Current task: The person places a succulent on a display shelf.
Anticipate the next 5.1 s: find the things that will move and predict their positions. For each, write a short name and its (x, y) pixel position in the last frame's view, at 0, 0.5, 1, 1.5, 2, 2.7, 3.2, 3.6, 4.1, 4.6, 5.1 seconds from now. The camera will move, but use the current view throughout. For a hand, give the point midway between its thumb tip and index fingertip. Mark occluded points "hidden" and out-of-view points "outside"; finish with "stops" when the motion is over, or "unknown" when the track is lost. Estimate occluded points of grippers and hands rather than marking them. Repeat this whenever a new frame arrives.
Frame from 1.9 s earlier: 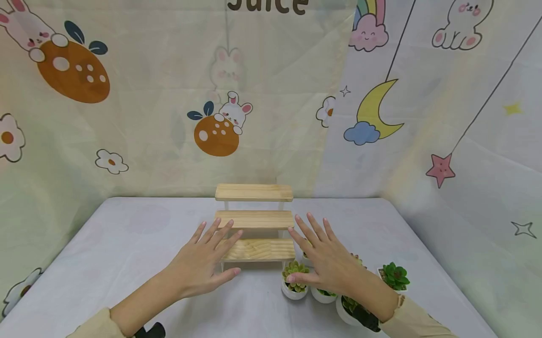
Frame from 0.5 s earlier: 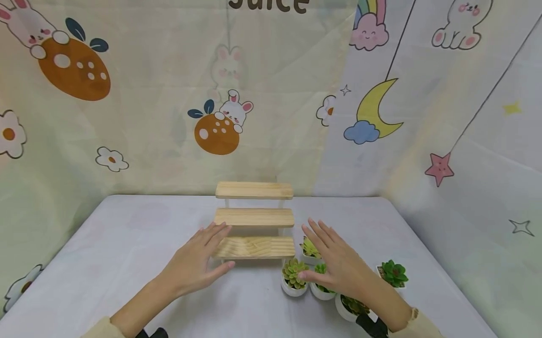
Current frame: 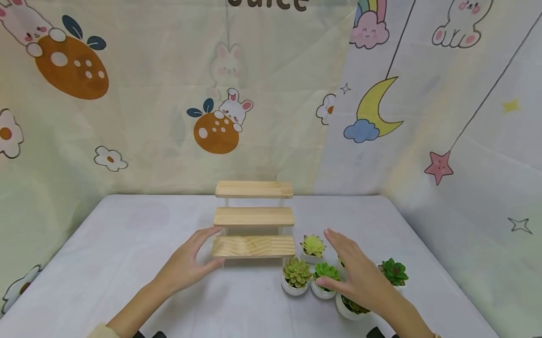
reddish-brown succulent in round white pot: (351, 304) (351, 304) (351, 304) (351, 304) (351, 300) (351, 300) (353, 300) (349, 289) (329, 279) (304, 258) (275, 245)
right hand: (323, 256) (346, 270) (359, 287) (357, 297) (356, 303) (355, 303) (359, 304) (353, 292) (334, 280) (306, 262) (277, 249)

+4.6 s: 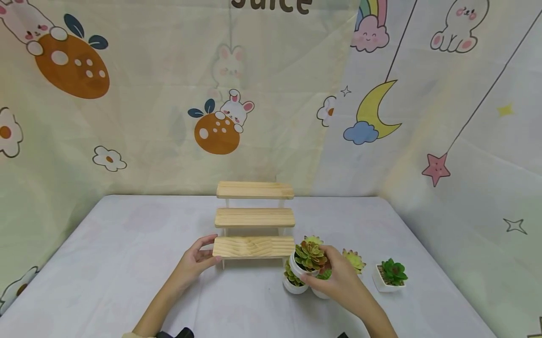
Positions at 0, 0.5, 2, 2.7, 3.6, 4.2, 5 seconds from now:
reddish-brown succulent in round white pot: (308, 259) (278, 246) (243, 239) stops
right hand: (309, 263) (280, 250) (244, 242) (255, 237) (312, 248) (322, 267) (325, 278)

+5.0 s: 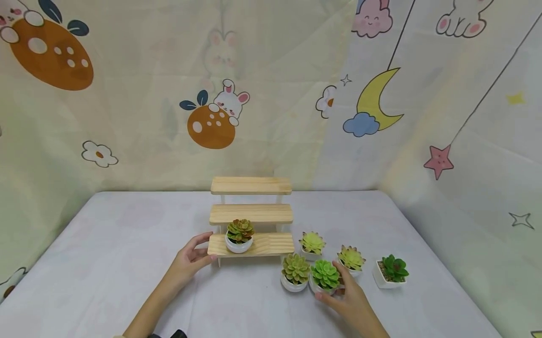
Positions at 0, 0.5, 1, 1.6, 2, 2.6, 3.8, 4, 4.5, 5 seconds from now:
bright green succulent in round white pot: (324, 278) (324, 278) (324, 277) (324, 275) (326, 270) (319, 254) (281, 237) (278, 237) (273, 237) (270, 236)
right hand: (326, 278) (330, 281) (329, 281) (329, 280) (331, 274) (324, 257) (284, 241) (280, 241) (276, 242) (273, 240)

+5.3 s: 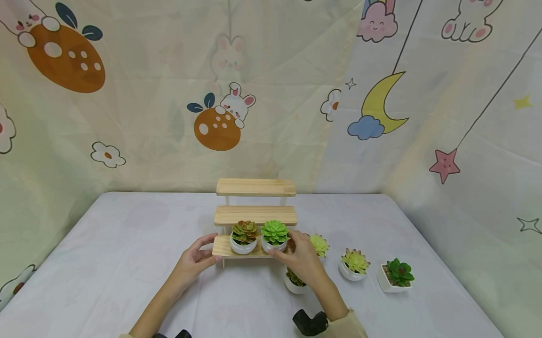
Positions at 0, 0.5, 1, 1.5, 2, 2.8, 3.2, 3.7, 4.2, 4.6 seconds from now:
right hand: (276, 241) (281, 240) (292, 245) (303, 259) (305, 271) (305, 279) (304, 281) stops

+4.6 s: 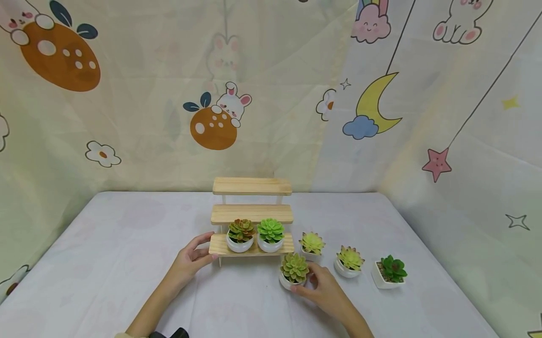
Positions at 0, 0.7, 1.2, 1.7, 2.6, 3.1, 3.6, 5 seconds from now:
olive-green succulent in round white pot: (293, 271) (295, 271) (299, 261) (298, 244) (270, 207) (249, 201) (243, 202) (239, 202)
right hand: (297, 278) (295, 274) (300, 267) (299, 252) (268, 213) (249, 210) (242, 211) (239, 212)

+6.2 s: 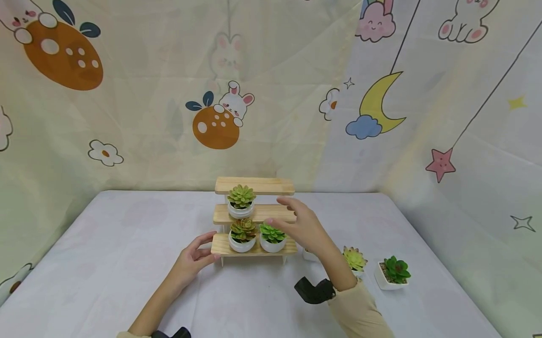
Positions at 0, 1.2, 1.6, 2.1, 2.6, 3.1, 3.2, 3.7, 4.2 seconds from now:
right hand: (272, 210) (344, 243) (354, 252) (357, 262) (357, 266) stops

